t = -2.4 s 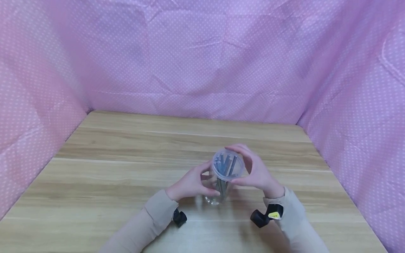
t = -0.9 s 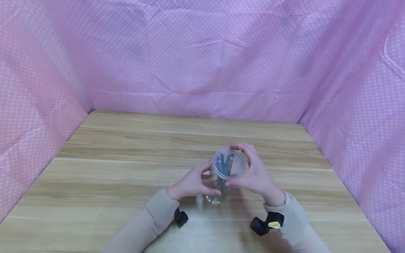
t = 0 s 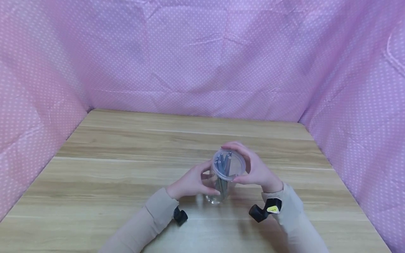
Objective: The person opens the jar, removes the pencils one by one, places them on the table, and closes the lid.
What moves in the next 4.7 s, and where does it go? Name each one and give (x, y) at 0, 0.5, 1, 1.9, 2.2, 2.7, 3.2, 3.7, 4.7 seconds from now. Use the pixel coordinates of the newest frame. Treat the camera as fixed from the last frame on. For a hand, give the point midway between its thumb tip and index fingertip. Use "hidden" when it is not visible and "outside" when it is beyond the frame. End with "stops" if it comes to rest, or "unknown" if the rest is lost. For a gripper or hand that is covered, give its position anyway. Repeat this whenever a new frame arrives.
clear plastic jar lid: (229, 164) (232, 164) (245, 161) (259, 164) (254, 171) (248, 177) (246, 180) (246, 183) (244, 182)
right hand: (224, 164) (228, 162) (240, 157) (256, 164) (249, 171) (242, 177) (241, 181) (240, 185) (249, 166)

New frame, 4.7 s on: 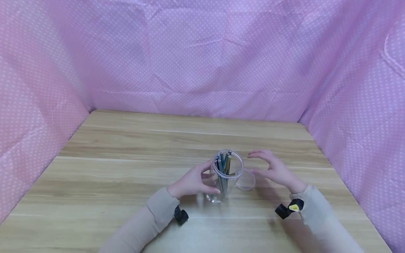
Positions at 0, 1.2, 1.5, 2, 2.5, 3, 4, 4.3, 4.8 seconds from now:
gold pencil: (227, 171) (227, 171) (227, 171) (227, 172) (226, 173) (227, 168) (231, 157) (232, 154) (241, 140)
right hand: (249, 165) (231, 156) (228, 160) (229, 161) (227, 159) (228, 143) (235, 127) (237, 122) (249, 101)

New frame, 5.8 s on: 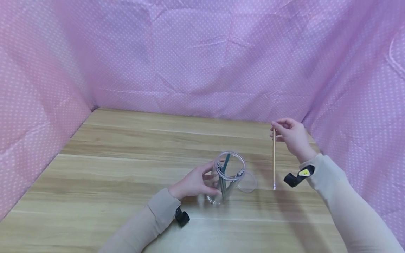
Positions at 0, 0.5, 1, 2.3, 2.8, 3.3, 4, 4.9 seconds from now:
gold pencil: (274, 158) (276, 173) (274, 179) (265, 181) (264, 181) (264, 182) stops
right hand: (272, 123) (270, 141) (268, 150) (254, 157) (252, 158) (252, 159) (255, 150) (248, 146)

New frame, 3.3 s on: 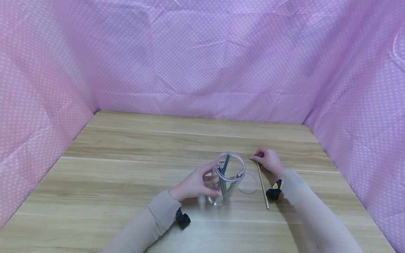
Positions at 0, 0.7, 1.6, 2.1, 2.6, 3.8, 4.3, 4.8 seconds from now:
right hand: (253, 160) (256, 150) (248, 146) (234, 158) (231, 162) (223, 167) (221, 166) (219, 167)

